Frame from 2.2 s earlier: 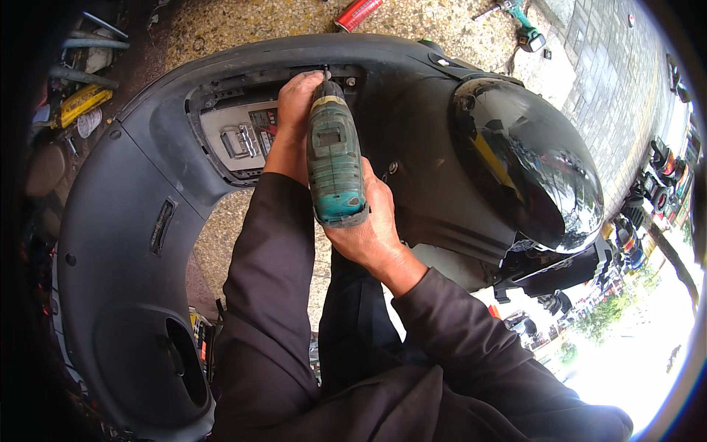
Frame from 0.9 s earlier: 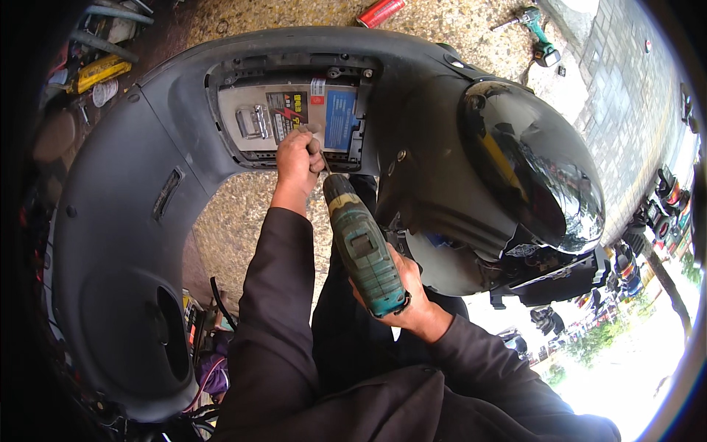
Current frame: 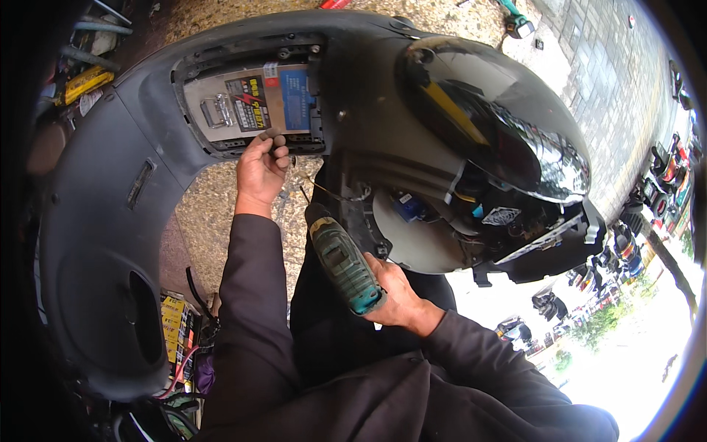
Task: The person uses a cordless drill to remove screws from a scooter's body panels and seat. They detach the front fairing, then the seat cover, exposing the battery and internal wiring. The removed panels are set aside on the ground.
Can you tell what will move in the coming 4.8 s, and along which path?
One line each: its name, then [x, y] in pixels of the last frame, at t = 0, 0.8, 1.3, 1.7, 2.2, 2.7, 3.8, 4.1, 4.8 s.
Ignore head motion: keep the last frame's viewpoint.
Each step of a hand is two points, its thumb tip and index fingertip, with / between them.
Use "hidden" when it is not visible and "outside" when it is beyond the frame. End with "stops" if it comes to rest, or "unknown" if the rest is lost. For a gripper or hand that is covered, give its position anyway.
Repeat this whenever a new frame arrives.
teal cordless drill: [344, 261] [446, 313] [455, 178] [432, 155] [420, 156] [409, 136] [405, 136] [411, 137] [416, 149]
left hand: [268, 138]/[275, 129] [335, 245]/[341, 246] [384, 242]/[375, 236] [385, 248]/[378, 240] [388, 249]/[380, 241] [386, 249]/[380, 241] [402, 175]/[390, 173] [387, 171]/[378, 168] [368, 170]/[360, 163]
right hand: [351, 300]/[354, 258] [444, 334]/[444, 322] [443, 214]/[436, 201] [420, 163]/[422, 161] [417, 159]/[422, 155] [413, 152]/[416, 127] [435, 136]/[429, 119] [428, 146]/[421, 124] [438, 163]/[434, 147]

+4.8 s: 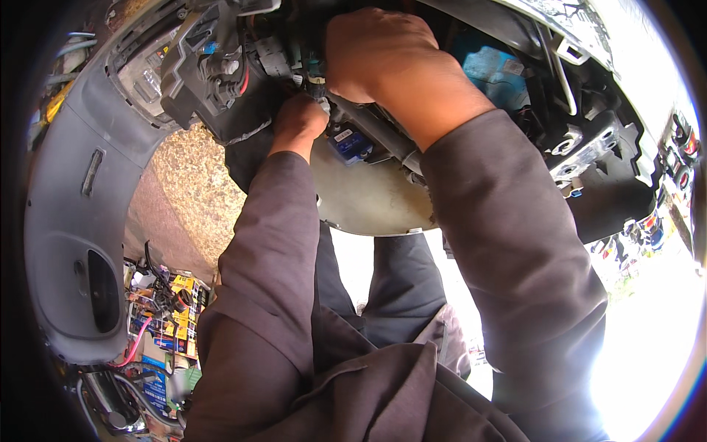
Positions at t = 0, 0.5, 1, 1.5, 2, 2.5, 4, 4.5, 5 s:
teal cordless drill: [316, 61] [297, 53] [339, 99] [478, 246] [444, 280] [429, 264] [408, 262] [395, 220] [359, 170]
left hand: [315, 112]/[310, 107] [299, 101]/[292, 100] [310, 122]/[305, 111] [304, 250]/[295, 242] [283, 278]/[286, 276] [290, 247]/[300, 237] [289, 211]/[298, 201] [312, 180]/[317, 179] [305, 127]/[307, 117]
right hand: [351, 72]/[351, 56] [347, 73]/[345, 53] [398, 202]/[423, 170] [473, 311]/[491, 247] [441, 321]/[435, 284] [420, 295]/[422, 269] [396, 284]/[399, 268] [384, 233]/[385, 224] [345, 185]/[350, 177]

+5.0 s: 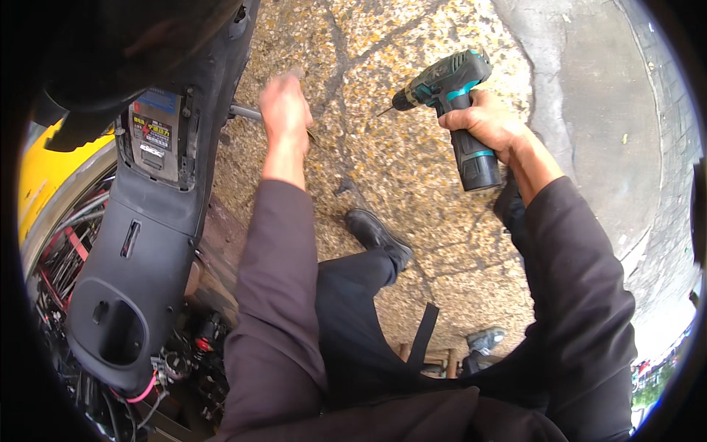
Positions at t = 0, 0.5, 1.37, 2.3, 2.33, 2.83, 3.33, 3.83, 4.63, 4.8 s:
teal cordless drill: [455, 88] [459, 100] [458, 112] [458, 112] [458, 112] [458, 112] [458, 112] [458, 112] [421, 26] [387, 41]
left hand: [294, 77]/[300, 71] [265, 10]/[245, 5] [266, 18]/[243, 10] [277, 21]/[250, 13] [277, 21]/[250, 13] [262, 40]/[239, 29] [267, 40]/[246, 29] [267, 43]/[241, 30] [269, 40]/[244, 25] [271, 39]/[246, 25]
right hand: [446, 123]/[454, 113] [464, 133]/[465, 118] outside outside outside outside outside [481, 95]/[496, 79] [396, 69]/[393, 54] [358, 79]/[361, 69]

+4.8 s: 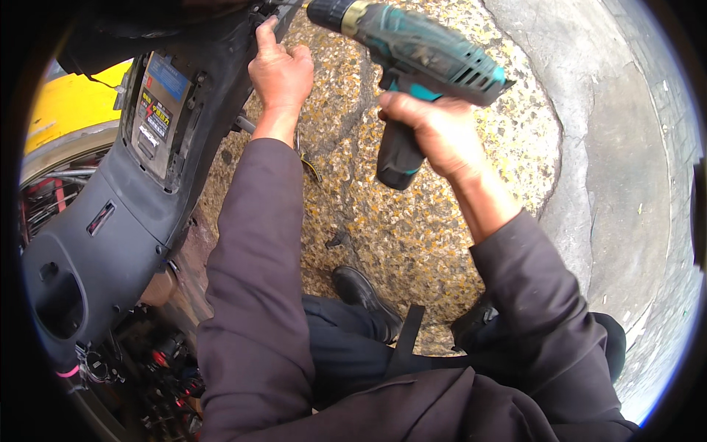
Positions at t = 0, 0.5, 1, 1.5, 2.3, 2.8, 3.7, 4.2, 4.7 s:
teal cordless drill: [422, 66] [378, 68] [369, 82] [372, 78] [368, 80] [371, 78] [417, 85] [428, 110] [482, 136]
left hand: [298, 47]/[278, 24] [299, 46]/[276, 23] [296, 47]/[277, 24] [295, 46]/[277, 22] [301, 49]/[282, 24] [299, 50]/[280, 24] [294, 43]/[271, 20] [251, 43]/[275, 44] [305, 112]/[310, 110]
right hand: [384, 96]/[388, 89] [342, 96]/[347, 91] [330, 106]/[337, 94] [333, 107]/[337, 91] [330, 104]/[331, 95] [334, 104]/[335, 93] [387, 117]/[376, 100] [408, 145]/[390, 129] [461, 144]/[455, 141]

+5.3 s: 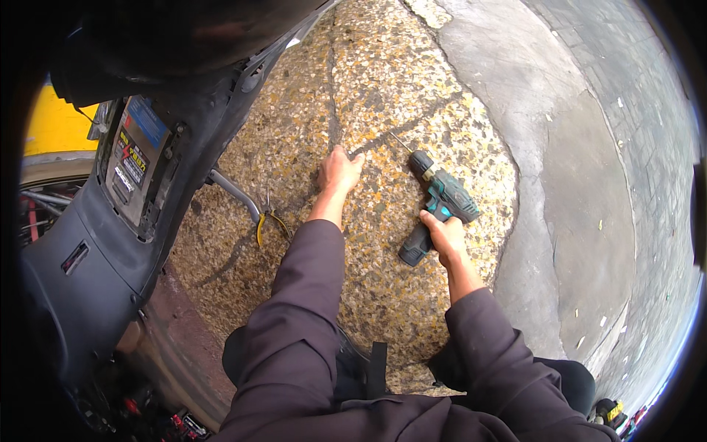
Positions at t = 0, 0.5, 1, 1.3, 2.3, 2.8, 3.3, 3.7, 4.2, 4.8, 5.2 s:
curved dark scooter fairing panel: [133, 61] [133, 61] [133, 61] [133, 61] [126, 70] [132, 77] [112, 84] [140, 69] [140, 69] [97, 89] [137, 110]
left hand: [360, 158]/[344, 160] [354, 147]/[351, 155] [302, 89]/[321, 100] [206, 92]/[217, 90] [120, 41]/[106, 66] [121, 47]/[109, 73] [56, 109]/[68, 110] [88, 81]/[89, 80] [105, 70]/[100, 70] [83, 134]/[84, 137] [160, 125]/[165, 126]
right hand: [423, 213]/[428, 223] [421, 217]/[436, 239] [421, 163]/[434, 172] [351, 71]/[374, 56] unknown

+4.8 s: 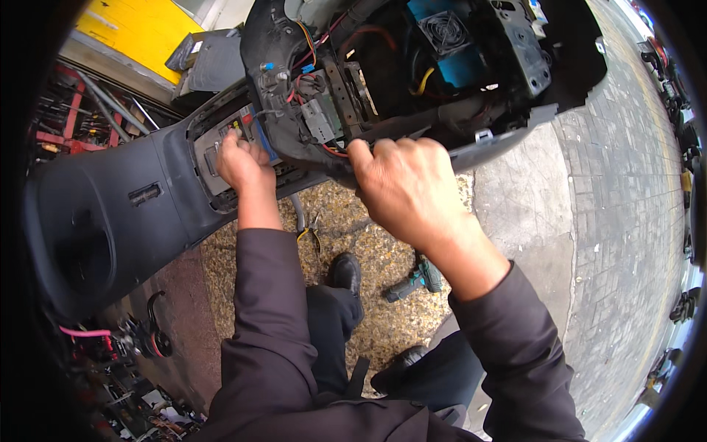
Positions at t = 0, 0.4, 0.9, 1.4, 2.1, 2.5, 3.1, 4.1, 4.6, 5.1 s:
curved dark scooter fairing panel: [289, 144] [297, 162] [301, 179] [308, 178] [296, 172] [296, 169] [300, 183] [307, 187] [307, 187] [307, 178]
left hand: [232, 132]/[236, 139] [313, 184]/[316, 186] [334, 192]/[330, 194] [315, 205]/[335, 204] [327, 196]/[318, 215] [332, 195]/[319, 210] [324, 194]/[309, 203] [321, 196]/[298, 198] [322, 192]/[305, 194] [324, 196]/[312, 203]
right hand: [377, 171]/[378, 167] [382, 191]/[383, 186] [390, 214]/[373, 187] [390, 215]/[393, 206] [403, 212]/[384, 218] [404, 217]/[387, 219] [340, 180]/[357, 194] [341, 194]/[353, 215] [333, 196]/[348, 210] [334, 77]/[344, 98]

